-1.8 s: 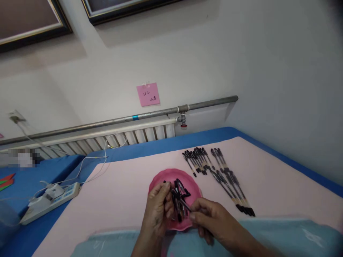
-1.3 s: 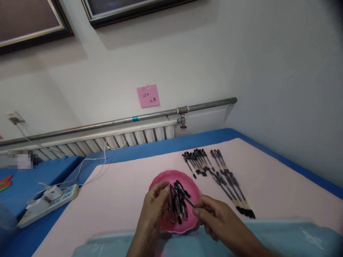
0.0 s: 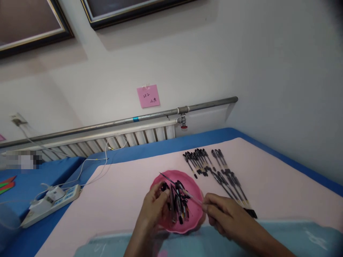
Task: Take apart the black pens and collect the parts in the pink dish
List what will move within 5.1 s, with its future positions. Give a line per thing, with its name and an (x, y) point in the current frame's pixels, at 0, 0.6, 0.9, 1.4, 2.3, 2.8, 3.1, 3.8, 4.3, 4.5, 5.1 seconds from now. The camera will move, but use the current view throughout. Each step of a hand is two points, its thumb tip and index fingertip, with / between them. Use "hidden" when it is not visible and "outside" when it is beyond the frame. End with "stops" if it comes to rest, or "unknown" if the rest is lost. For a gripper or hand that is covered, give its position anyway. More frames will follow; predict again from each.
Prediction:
black pen with clear barrel: (189, 196) (202, 206) (189, 205) (178, 195) (167, 192) hidden hidden hidden hidden hidden hidden
black pen with clear barrel: (225, 189) (225, 189) (225, 189) (225, 189) (225, 189) (228, 192) (219, 193) (197, 212) (189, 217) (187, 214) (187, 213)
left hand: (171, 187)/(168, 184) (169, 188)/(163, 201) (182, 190)/(183, 196) (174, 186)/(176, 192) (166, 183)/(161, 196) (165, 192)/(165, 201) (169, 190)/(170, 198) (161, 183)/(155, 195) (171, 186)/(175, 191) (168, 184)/(172, 190) (168, 184)/(172, 188)
right hand: (202, 205)/(209, 217) (197, 199)/(201, 212) (193, 201)/(195, 222) (190, 212)/(193, 213) (196, 208)/(194, 212) (232, 196)/(227, 197) (223, 195)/(216, 194) (206, 223)/(202, 221) (198, 228)/(198, 224) (190, 214)/(191, 228) (189, 213)/(189, 215)

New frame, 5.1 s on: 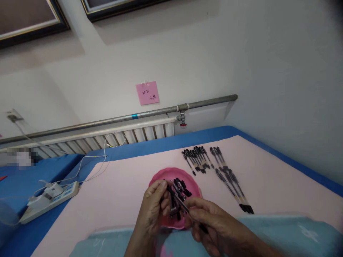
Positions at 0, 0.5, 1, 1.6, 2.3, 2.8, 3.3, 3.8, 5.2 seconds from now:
black pen with clear barrel: (186, 208) (190, 213) (192, 207) (187, 210) (178, 197) (176, 193) (174, 192) (164, 188) hidden
left hand: (167, 181)/(170, 184) (162, 178)/(165, 183) (168, 182)/(170, 185) (169, 182)/(168, 188) (172, 184)/(175, 189) (167, 182)/(170, 184) (168, 181)/(169, 186) (161, 178)/(159, 187) (159, 181)/(160, 189)
right hand: (188, 209)/(187, 211) (189, 214)/(194, 221) (191, 206)/(194, 216) (189, 211)/(192, 219) (190, 204)/(189, 217) (190, 202)/(187, 214) (188, 208)/(194, 214) (192, 203)/(189, 197) (214, 190)/(213, 195)

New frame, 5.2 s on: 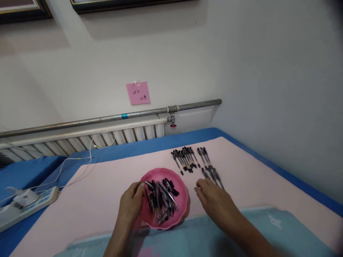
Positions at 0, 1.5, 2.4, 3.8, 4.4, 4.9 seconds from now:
black pen with clear barrel: (211, 183) (172, 213) (170, 209) (174, 204) (188, 191) (178, 198)
left hand: (147, 181)/(148, 189) (158, 185)/(161, 186) (155, 182)/(159, 183) (141, 177)/(136, 186) (139, 177)/(133, 190) (145, 181)/(140, 190)
right hand: (199, 188)/(198, 193) (182, 221)/(180, 220) (174, 209)/(176, 215) (180, 206)/(184, 214) (190, 190)/(194, 200) (180, 198)/(183, 207)

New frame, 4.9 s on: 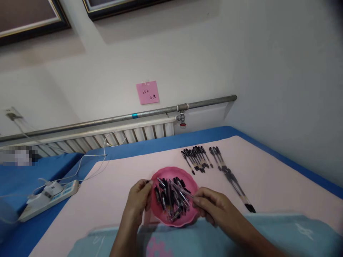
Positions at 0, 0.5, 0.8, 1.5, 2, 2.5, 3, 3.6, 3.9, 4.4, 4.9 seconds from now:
black pen with clear barrel: (192, 197) (186, 202) (187, 202) (188, 200) (178, 195) (175, 191) (168, 188) hidden hidden hidden hidden
black pen with clear barrel: (236, 188) (236, 188) (236, 188) (236, 188) (236, 188) (236, 188) (236, 188) (239, 190) (228, 188) (201, 214) (194, 214)
left hand: (157, 179)/(152, 188) (173, 203)/(175, 201) (176, 208)/(179, 206) (186, 192)/(187, 196) (176, 184)/(178, 192) (173, 181)/(173, 193) (171, 180)/(168, 193) (165, 189)/(163, 198) (169, 188)/(168, 193) (159, 179)/(152, 191) (180, 185)/(184, 187)
right hand: (193, 198)/(196, 207) (189, 201)/(191, 209) (190, 200)/(192, 208) (189, 195)/(190, 205) (187, 205)/(192, 217) (187, 197)/(188, 213) (189, 206)/(189, 209) (237, 189)/(234, 190) (232, 188)/(227, 190) (202, 217)/(198, 219) (198, 214)/(192, 216)

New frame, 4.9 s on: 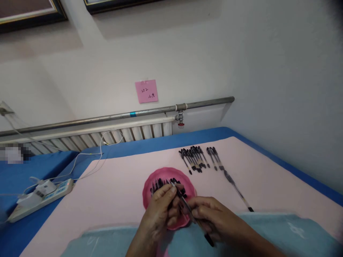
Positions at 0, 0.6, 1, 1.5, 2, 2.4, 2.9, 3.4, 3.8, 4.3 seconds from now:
black pen with clear barrel: (191, 214) (189, 215) (189, 210) (185, 207) (194, 203) (186, 206) (191, 201) (174, 196) (173, 192) (171, 189)
left hand: (177, 185)/(181, 187) (169, 182)/(167, 189) (167, 180)/(163, 190) (167, 179)/(163, 191) (150, 177)/(149, 188) (175, 183)/(176, 189) (153, 181)/(151, 187) (169, 182)/(168, 186) (167, 181)/(166, 188) (166, 180)/(165, 185)
right hand: (195, 213)/(189, 216) (185, 215)/(183, 219) (186, 201)/(183, 215) (183, 210)/(189, 216) (191, 204)/(195, 210) (184, 207)/(186, 214) (189, 199)/(195, 208) (187, 196)/(184, 213) (183, 208)/(188, 211) (184, 203)/(184, 207)

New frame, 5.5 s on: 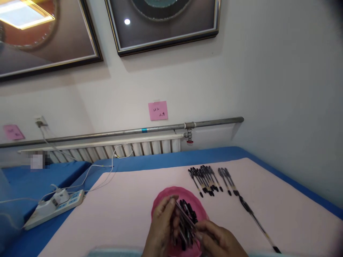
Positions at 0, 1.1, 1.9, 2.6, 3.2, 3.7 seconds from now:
black pen with clear barrel: (259, 224) (259, 224) (261, 225) (230, 225) (192, 230) (195, 226)
left hand: (175, 198)/(179, 199) (164, 203)/(166, 200) (196, 231)/(188, 211) (186, 207)/(189, 202) (156, 189)/(157, 197) (168, 201)/(168, 204)
right hand: (194, 231)/(192, 236) (202, 220)/(198, 222) (263, 228)/(258, 227) (233, 228)/(222, 222) (199, 243)/(201, 243) (199, 236)/(201, 241)

